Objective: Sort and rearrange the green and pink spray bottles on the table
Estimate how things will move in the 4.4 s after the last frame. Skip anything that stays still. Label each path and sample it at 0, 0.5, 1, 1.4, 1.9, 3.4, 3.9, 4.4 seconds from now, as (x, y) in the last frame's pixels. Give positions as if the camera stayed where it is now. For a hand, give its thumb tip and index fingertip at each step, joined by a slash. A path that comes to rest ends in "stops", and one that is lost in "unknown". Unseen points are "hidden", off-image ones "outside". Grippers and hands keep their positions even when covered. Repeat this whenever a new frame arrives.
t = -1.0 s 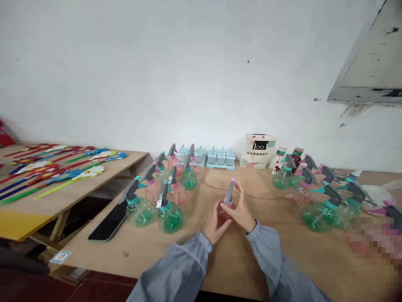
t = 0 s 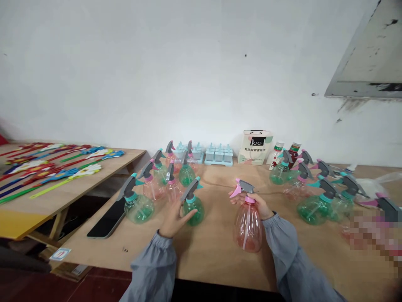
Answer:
pink spray bottle: (248, 223) (242, 220) (240, 218) (240, 217) (236, 215) hidden hidden (340, 230)
green spray bottle: (192, 208) (203, 190) (202, 190) (203, 190) (205, 192) (205, 192) (205, 192) (211, 192)
left hand: (194, 208)/(191, 192) (203, 190)/(200, 182) (201, 191)/(197, 184) (202, 192)/(197, 184) (204, 192)/(200, 185) (204, 192)/(201, 185) (204, 192)/(201, 186) (211, 195)/(204, 185)
right hand: (245, 194)/(232, 191) (238, 189)/(227, 189) stops

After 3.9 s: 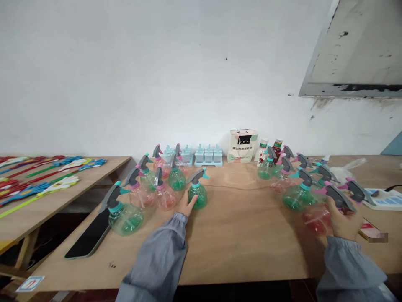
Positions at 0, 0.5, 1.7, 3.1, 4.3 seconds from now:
green spray bottle: (197, 194) (203, 193) (217, 197) (219, 198) (228, 188)
pink spray bottle: (164, 195) (164, 195) (164, 193) (178, 191) (179, 191)
left hand: (196, 193)/(193, 188) (203, 196)/(195, 187) (173, 189)/(162, 185) (185, 192)/(177, 186) (186, 192)/(178, 186)

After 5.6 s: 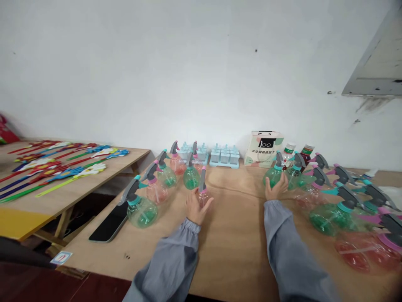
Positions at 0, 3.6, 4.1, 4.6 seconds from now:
pink spray bottle: (202, 196) (258, 195) (282, 192) (281, 189)
green spray bottle: (192, 176) (209, 192) stops
right hand: (266, 177)/(281, 172) (263, 174)/(265, 173) (285, 172)/(288, 171) (284, 170)/(288, 169)

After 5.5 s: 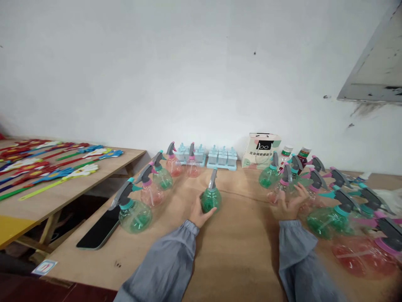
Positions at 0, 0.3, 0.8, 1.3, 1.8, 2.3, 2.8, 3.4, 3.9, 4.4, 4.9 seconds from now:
green spray bottle: (211, 198) (221, 208) (229, 211) (237, 214) (244, 213) (241, 216) (237, 217) (236, 215) (235, 214) (250, 210) (295, 217)
pink spray bottle: (193, 166) (193, 166) (195, 170) (197, 175) (200, 199) stops
left hand: (214, 208)/(205, 192) (224, 221)/(211, 196) unknown
right hand: (279, 191)/(291, 184) (219, 205)/(232, 183) (224, 200)/(223, 184) (233, 194)/(227, 190) (240, 190)/(233, 184) (237, 194)/(232, 189) (235, 194)/(229, 188) (235, 193)/(230, 188) (234, 192)/(231, 188) (252, 192)/(249, 188) (296, 198)/(301, 192)

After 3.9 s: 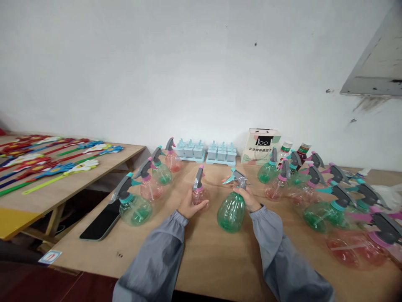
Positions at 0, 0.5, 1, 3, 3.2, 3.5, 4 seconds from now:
green spray bottle: (232, 208) (247, 205) (292, 212) stops
pink spray bottle: (200, 195) (200, 194) (200, 195) (241, 217) (244, 221) (241, 219) (236, 219)
green spray bottle: (135, 208) (135, 208) (135, 208) (174, 206) (198, 194) (202, 191) (201, 192)
left hand: (206, 200)/(200, 187) (206, 200)/(200, 187) (206, 201)/(200, 186) (178, 207)/(172, 193) (204, 195)/(199, 181) stops
right hand: (232, 187)/(229, 183) (249, 187)/(247, 184) (293, 193)/(299, 187) (236, 194)/(229, 187) (237, 199)/(230, 191) (237, 198)/(236, 196) (233, 196)/(228, 192)

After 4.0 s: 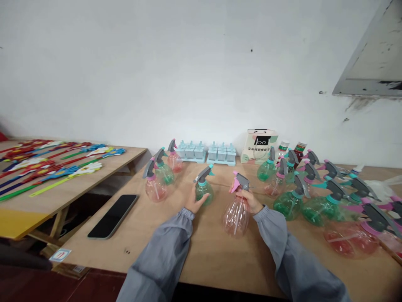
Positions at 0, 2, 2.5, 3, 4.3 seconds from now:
pink spray bottle: (237, 213) (284, 230) (311, 232) stops
green spray bottle: (203, 190) (204, 192) (204, 191) (208, 193) (226, 202)
pink spray bottle: (156, 186) (156, 186) (156, 186) (156, 186) (189, 185)
left hand: (207, 193)/(199, 180) (208, 193)/(201, 180) (207, 193)/(200, 181) (206, 194)/(203, 183) (196, 188)/(186, 178)
right hand: (234, 193)/(229, 189) (284, 211)/(285, 211) (312, 212)/(319, 207) (266, 219)/(269, 209) (223, 178)/(214, 178)

